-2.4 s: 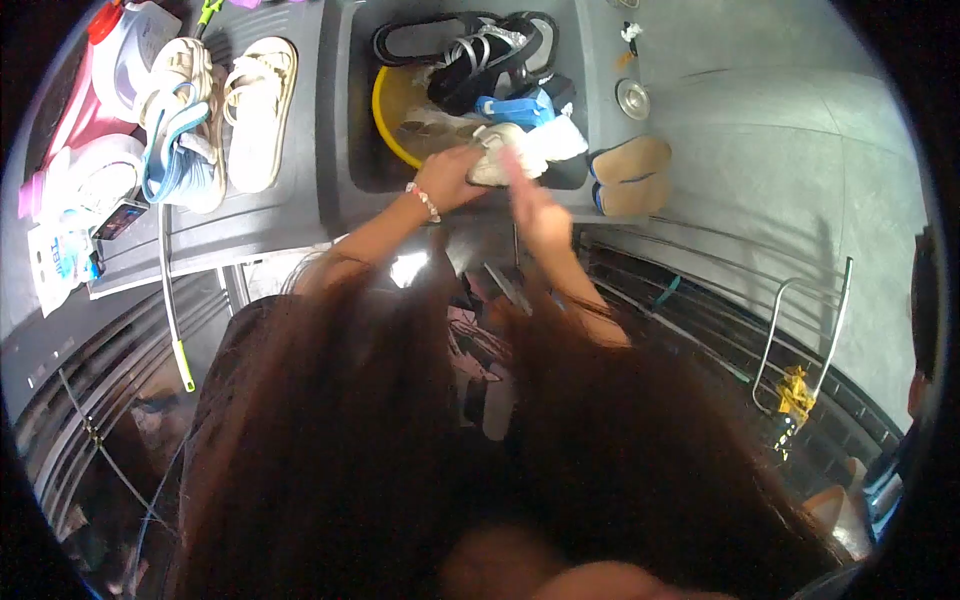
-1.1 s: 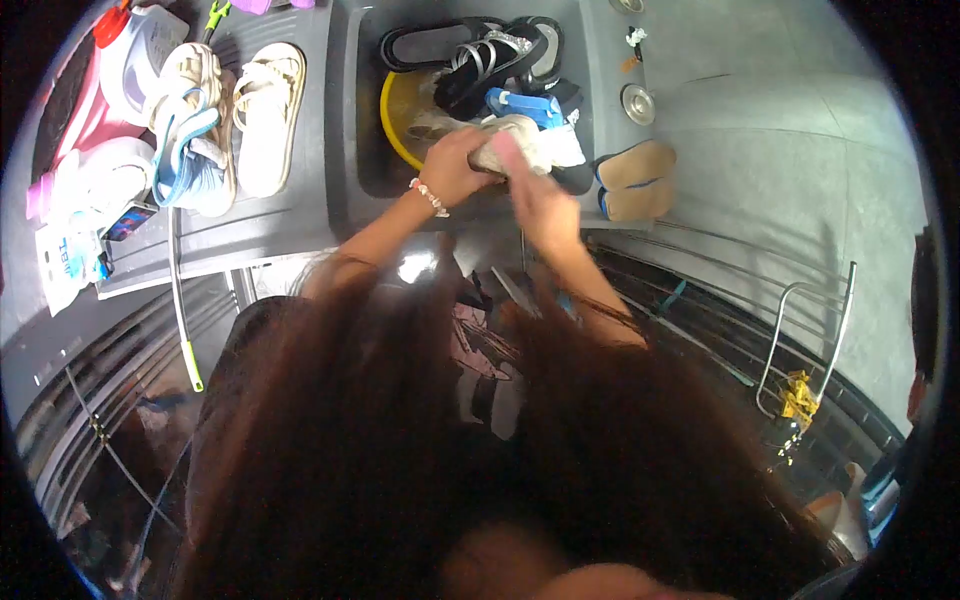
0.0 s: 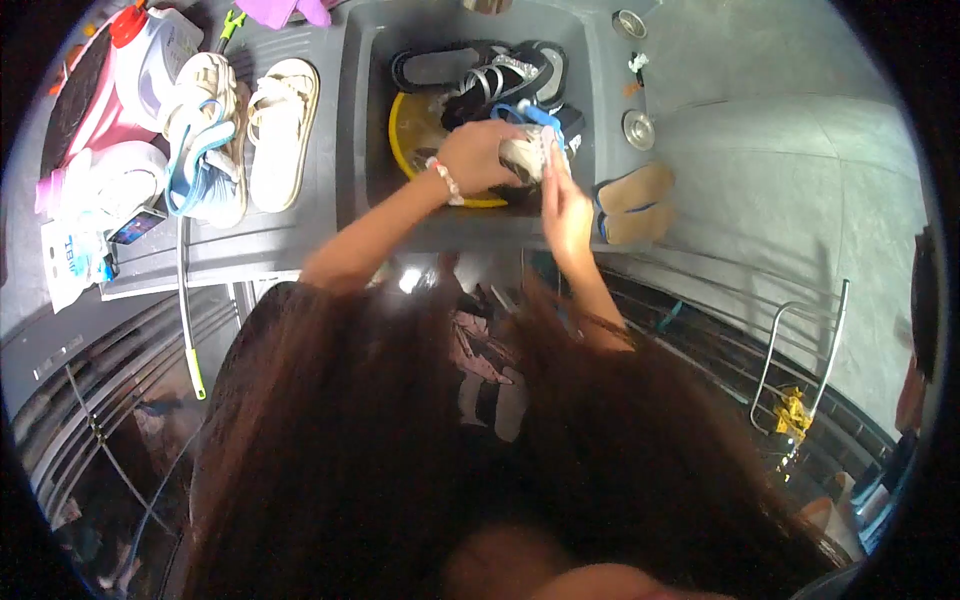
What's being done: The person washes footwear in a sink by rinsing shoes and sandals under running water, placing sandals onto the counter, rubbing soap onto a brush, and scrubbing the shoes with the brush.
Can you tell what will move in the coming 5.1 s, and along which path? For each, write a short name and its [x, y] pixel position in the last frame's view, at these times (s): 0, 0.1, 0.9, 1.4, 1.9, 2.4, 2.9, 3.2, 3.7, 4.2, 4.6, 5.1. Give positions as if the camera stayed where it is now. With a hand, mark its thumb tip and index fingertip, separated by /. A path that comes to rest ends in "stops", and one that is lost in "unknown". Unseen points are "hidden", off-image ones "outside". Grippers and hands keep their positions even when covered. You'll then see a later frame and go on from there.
white and blue sandal: [530, 144] [533, 142] [593, 157] [596, 172] [602, 172] [597, 172] [571, 164] [514, 154] [480, 161] [508, 155] [497, 141] [497, 100]
pink scrubbing brush: [550, 156] [544, 157] [634, 151] [639, 163] [622, 176] [629, 169] [613, 165] [558, 160] [503, 154] [544, 150] [529, 150] [553, 100]
left hand: [521, 181]/[522, 141] [537, 182]/[534, 140] [603, 199]/[611, 142] [593, 202]/[611, 164] [597, 198]/[615, 165] [589, 198]/[601, 161] [561, 193]/[564, 148] [514, 175]/[499, 133] [469, 191]/[453, 145] [476, 198]/[487, 165] [462, 208]/[475, 173] [463, 124]/[448, 89]
right hand: [549, 169]/[559, 142] [546, 179]/[551, 147] [643, 166]/[643, 154] [643, 181]/[651, 161] [619, 195]/[628, 167] [628, 190]/[636, 167] [620, 178]/[617, 164] [565, 170]/[561, 148] [519, 176]/[517, 148] [548, 171]/[553, 148] [534, 168]/[531, 143] [559, 115]/[558, 96]

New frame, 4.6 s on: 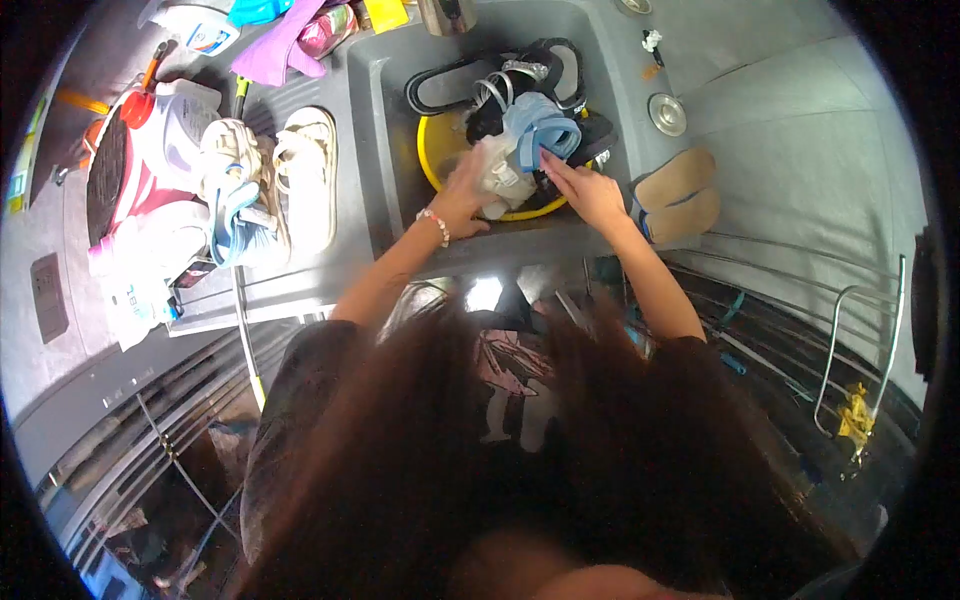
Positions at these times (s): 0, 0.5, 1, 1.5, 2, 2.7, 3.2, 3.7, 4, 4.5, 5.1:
white and blue sandal: [518, 154] [508, 113] [494, 92] [499, 92] [515, 86] [538, 100] [550, 103] [560, 135] [554, 153] [550, 166] [537, 140]
pink scrubbing brush: [549, 159] [562, 102] [535, 83] [552, 49] [478, 76] [509, 119] [525, 101] [541, 164] [542, 189] [548, 211] [540, 189]
left hand: [493, 227]/[501, 190] [478, 144]/[457, 111] [447, 89]/[448, 72] [431, 72]/[435, 75] [482, 100]/[450, 79] [520, 139]/[489, 75] [540, 148]/[513, 90] [522, 166]/[533, 102] [536, 166]/[558, 137] [573, 192]/[558, 172] [564, 136]/[540, 132]
right hand: [556, 177]/[550, 152] [571, 118]/[567, 97] [546, 103]/[532, 84] [562, 69]/[559, 45] [486, 107]/[483, 66] [519, 146]/[519, 113] [534, 125]/[541, 101] [553, 195]/[552, 160] [548, 212]/[546, 186] [552, 218]/[559, 214] [546, 206]/[552, 204]

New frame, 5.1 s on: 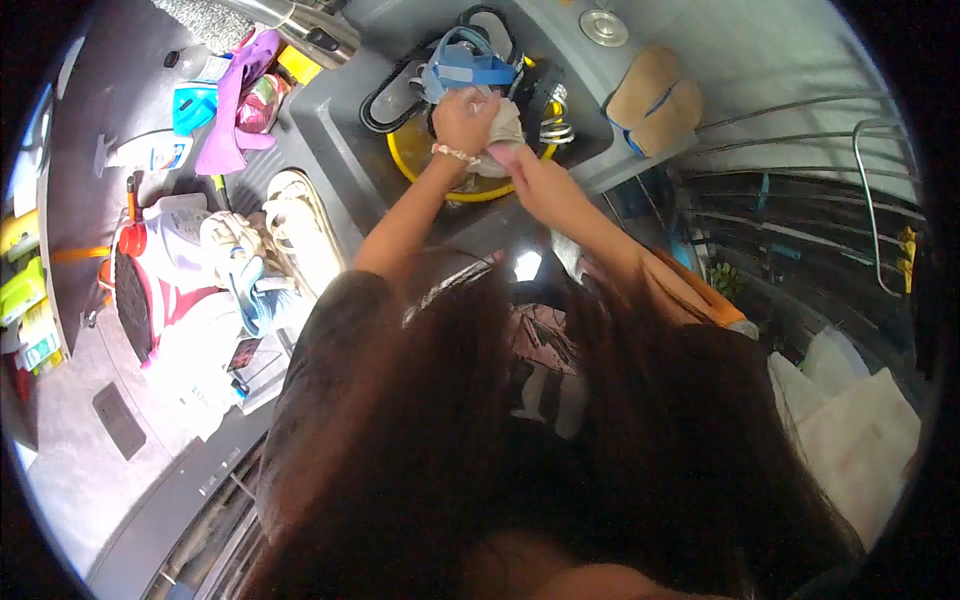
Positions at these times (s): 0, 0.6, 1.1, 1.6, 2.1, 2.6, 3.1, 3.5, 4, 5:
white and blue sandal: [483, 111] [468, 105] [474, 96] [450, 83] [440, 81] [445, 76] [450, 76] [450, 78] stops
pink scrubbing brush: [504, 154] [485, 150] [522, 133] [498, 97] [509, 87] [501, 99] [498, 109] [507, 112] [506, 95] [511, 99]
left hand: [504, 95]/[482, 102] [483, 95]/[471, 107] [490, 92]/[476, 105] [466, 73]/[466, 84] [435, 91]/[442, 56] [424, 90]/[431, 54] [424, 81]/[420, 54] stops
right hand: [516, 168]/[522, 163] [503, 158]/[503, 148] [540, 159]/[539, 148] [500, 101]/[504, 94] [511, 88]/[524, 80] [496, 102]/[512, 97] [503, 116]/[509, 110] [535, 116]/[532, 110] [525, 102]/[521, 95] [530, 116]/[526, 108]

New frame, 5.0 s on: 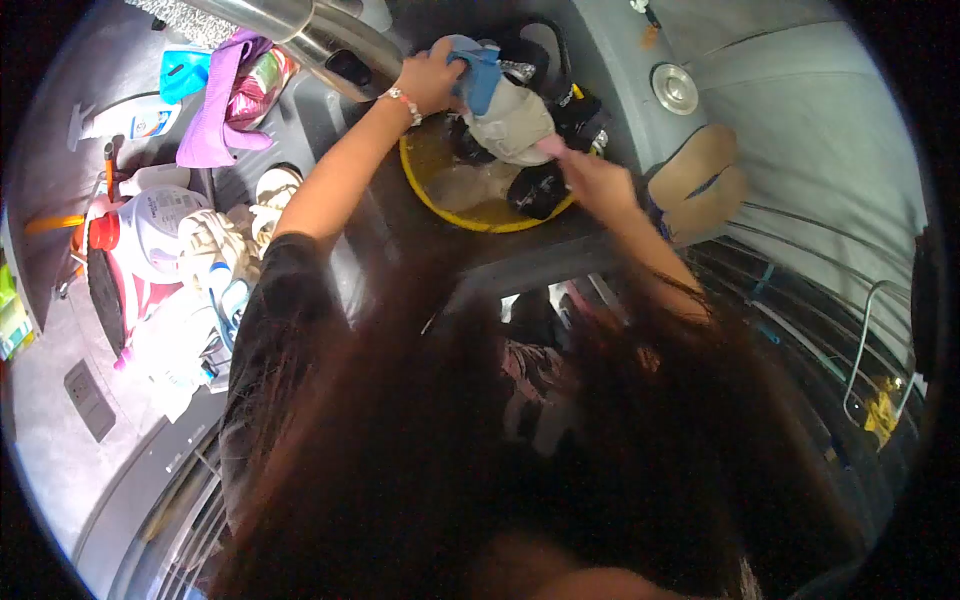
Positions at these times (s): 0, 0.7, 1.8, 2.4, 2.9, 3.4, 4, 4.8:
white and blue sandal: [497, 105] [493, 104] [517, 120] [465, 138] [456, 134] [435, 159] [441, 164] [420, 168]
pink scrubbing brush: [554, 147] [530, 156] [525, 139] [501, 124] [441, 103] [406, 97] hidden hidden
left hand: [458, 101]/[464, 67] [451, 95]/[457, 67] [475, 128]/[462, 123] [499, 220]/[484, 207] [404, 110]/[434, 93] [359, 163]/[418, 84] [381, 142]/[414, 112] [366, 147]/[404, 102]
right hand: [569, 173]/[568, 162] [535, 171]/[534, 161] [520, 177]/[532, 142] [510, 162]/[494, 120] [481, 157]/[475, 140] [469, 161]/[453, 137] [458, 174]/[451, 154] [477, 173]/[473, 154]

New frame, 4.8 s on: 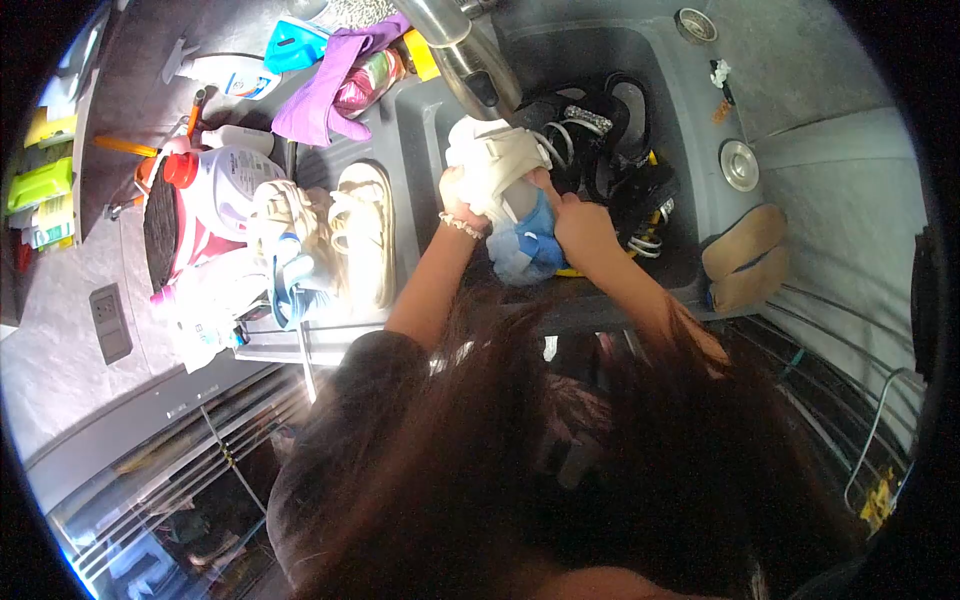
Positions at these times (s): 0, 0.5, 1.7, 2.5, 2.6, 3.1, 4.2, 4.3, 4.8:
white and blue sandal: [506, 195] [512, 199] [440, 186] [440, 192] [453, 189] [462, 201] [468, 199] [485, 204] [478, 202]
pink scrubbing brush: hidden [496, 127] [565, 249] [520, 298] [524, 272] [515, 264] [537, 265] [527, 196] [556, 284]
left hand: [463, 163]/[502, 131] [466, 159]/[499, 133] [399, 147]/[399, 116] [422, 169]/[404, 143] [427, 171]/[408, 146] [450, 177]/[433, 154] [454, 172]/[444, 153] [457, 171]/[447, 152] [461, 170]/[452, 150]
right hand: [556, 211]/[554, 194] [530, 185]/[524, 169] [598, 285]/[588, 258] [545, 308]/[524, 280] [535, 294]/[513, 270] [519, 297]/[491, 271] [562, 285]/[556, 265] [554, 252]/[543, 228] [576, 318]/[575, 288]

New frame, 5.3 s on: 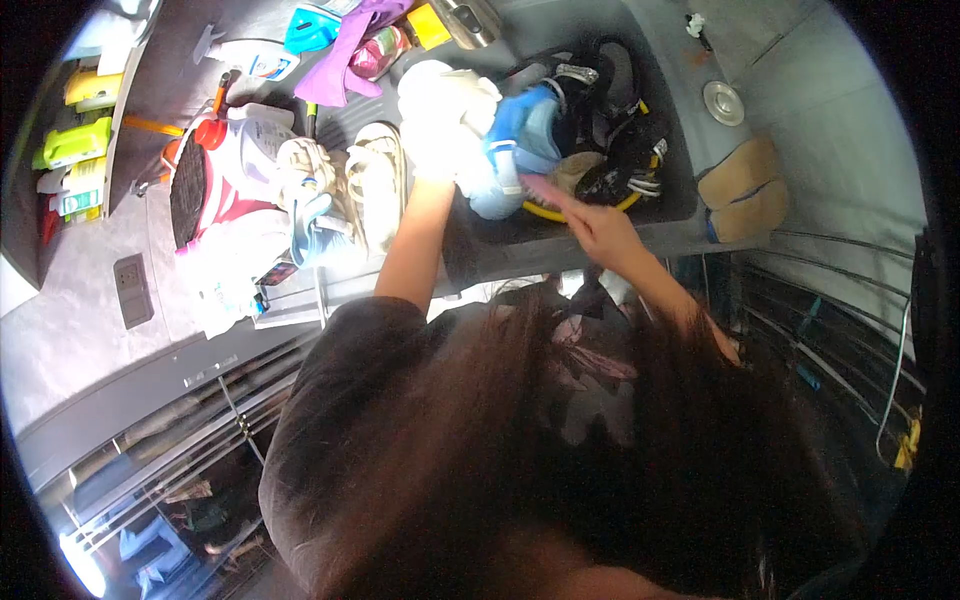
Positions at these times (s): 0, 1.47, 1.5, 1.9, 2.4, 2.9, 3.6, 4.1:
white and blue sandal: [477, 135] [540, 143] [542, 144] [539, 144] stops
pink scrubbing brush: [550, 193] [535, 125] [542, 130] [526, 108] [529, 111] [525, 92] [510, 118] [541, 95]
left hand: [478, 100]/[473, 82] [535, 134]/[506, 104] [535, 135]/[505, 103] [538, 138]/[511, 105] [533, 139]/[508, 96] [533, 144]/[513, 100] [536, 159]/[504, 146] [539, 154]/[500, 138]
right hand: [563, 212]/[552, 192] [563, 127]/[536, 108] [571, 134]/[543, 116] [555, 122]/[526, 95] [557, 128]/[532, 103] [551, 106]/[528, 81] [544, 126]/[514, 112] [559, 109]/[543, 88]

